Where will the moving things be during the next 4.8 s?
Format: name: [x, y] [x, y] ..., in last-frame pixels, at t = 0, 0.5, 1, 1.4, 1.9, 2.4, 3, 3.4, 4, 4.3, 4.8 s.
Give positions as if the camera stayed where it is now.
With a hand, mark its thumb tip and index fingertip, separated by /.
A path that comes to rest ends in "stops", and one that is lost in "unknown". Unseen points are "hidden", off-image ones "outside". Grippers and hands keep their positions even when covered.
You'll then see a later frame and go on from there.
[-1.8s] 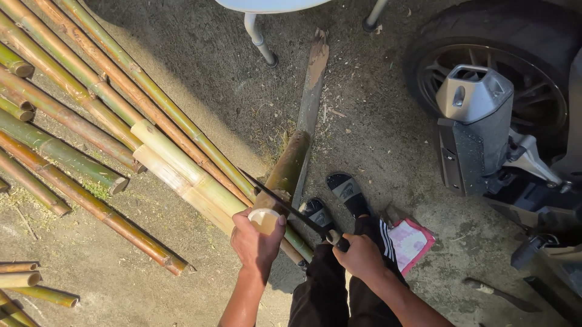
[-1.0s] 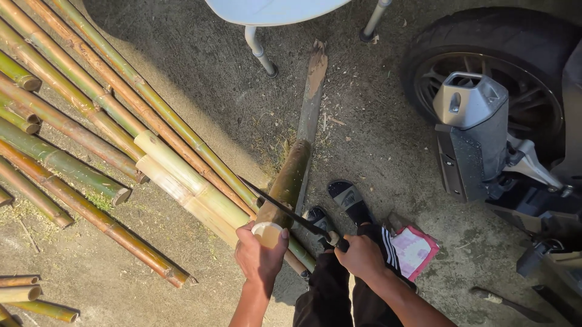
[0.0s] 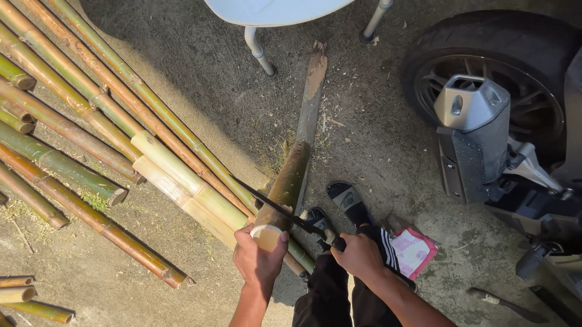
thick green-brown bamboo tube: [283, 194] [285, 190] [285, 189] [283, 186] [283, 186] [284, 189] [286, 184] [289, 193] [287, 186] stops
right hand: [332, 249]/[343, 236] [331, 252]/[342, 236] [336, 250]/[347, 237] [331, 251]/[342, 238] [328, 248]/[339, 234] [330, 246]/[341, 231] [332, 249]/[341, 234] [337, 247]/[347, 233] [340, 248]/[350, 240] [342, 246]/[352, 236] [343, 243]/[350, 231]

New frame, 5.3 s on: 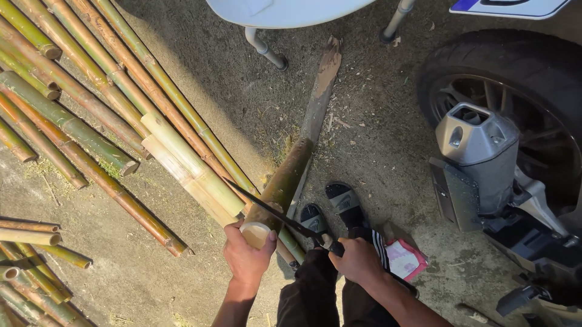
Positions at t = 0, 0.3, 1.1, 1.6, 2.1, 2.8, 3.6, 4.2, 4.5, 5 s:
black-handled machete: [298, 227] [295, 234] [295, 235] [298, 228] [291, 234] [291, 238] [298, 217] [307, 208] [295, 226] [285, 230]
left hand: [276, 236]/[243, 226] [277, 237]/[244, 226] [277, 241]/[244, 231] [279, 244]/[244, 232] [280, 239]/[245, 229] [281, 241]/[246, 228] [282, 237]/[247, 225] [286, 250]/[255, 230] [286, 251]/[255, 229] [280, 246]/[247, 225]
right hand: [332, 254]/[343, 240] [333, 258]/[343, 243] [331, 259]/[342, 250] [327, 257]/[337, 249] [327, 257]/[339, 254] [323, 260]/[335, 242] [323, 246]/[334, 250] [329, 244]/[340, 231] [323, 250]/[335, 236] [323, 251]/[333, 236]

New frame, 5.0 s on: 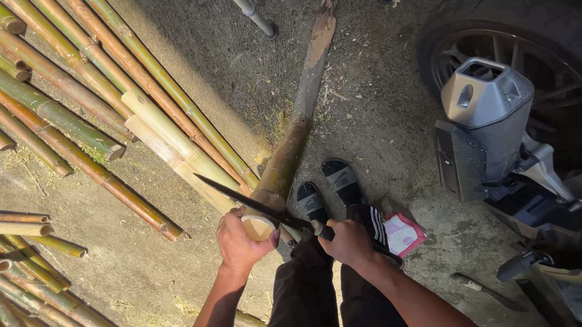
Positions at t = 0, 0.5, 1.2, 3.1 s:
thick green-brown bamboo tube: [277, 175] [279, 184] [279, 196] [368, 289]
black-handled machete: [282, 218] [295, 219] [382, 231] [394, 287]
left hand: [277, 235]/[242, 216] [282, 238]/[245, 219] [288, 254]/[239, 224] outside/[369, 323]
right hand: [321, 238]/[332, 222] [331, 237]/[341, 226] [396, 273]/[402, 276] [382, 309]/[373, 296]

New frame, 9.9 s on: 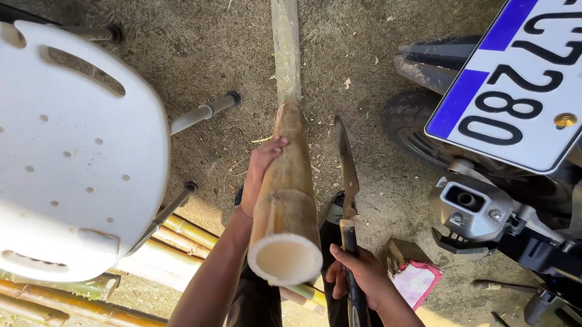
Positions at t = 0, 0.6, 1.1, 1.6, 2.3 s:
thick green-brown bamboo tube: [287, 195] [267, 102] [228, 113] [260, 67] [248, 71]
black-handled machete: [349, 204] [358, 99] [352, 78] [364, 92] [364, 92]
left hand: [292, 176]/[286, 155] [330, 87]/[316, 69] [290, 82]/[279, 77] [301, 95]/[286, 74] [269, 88]/[235, 56]
right hand: [338, 244]/[337, 259] [333, 138]/[342, 142] [330, 116]/[342, 117] [392, 254]/[424, 251] [386, 285]/[387, 279]

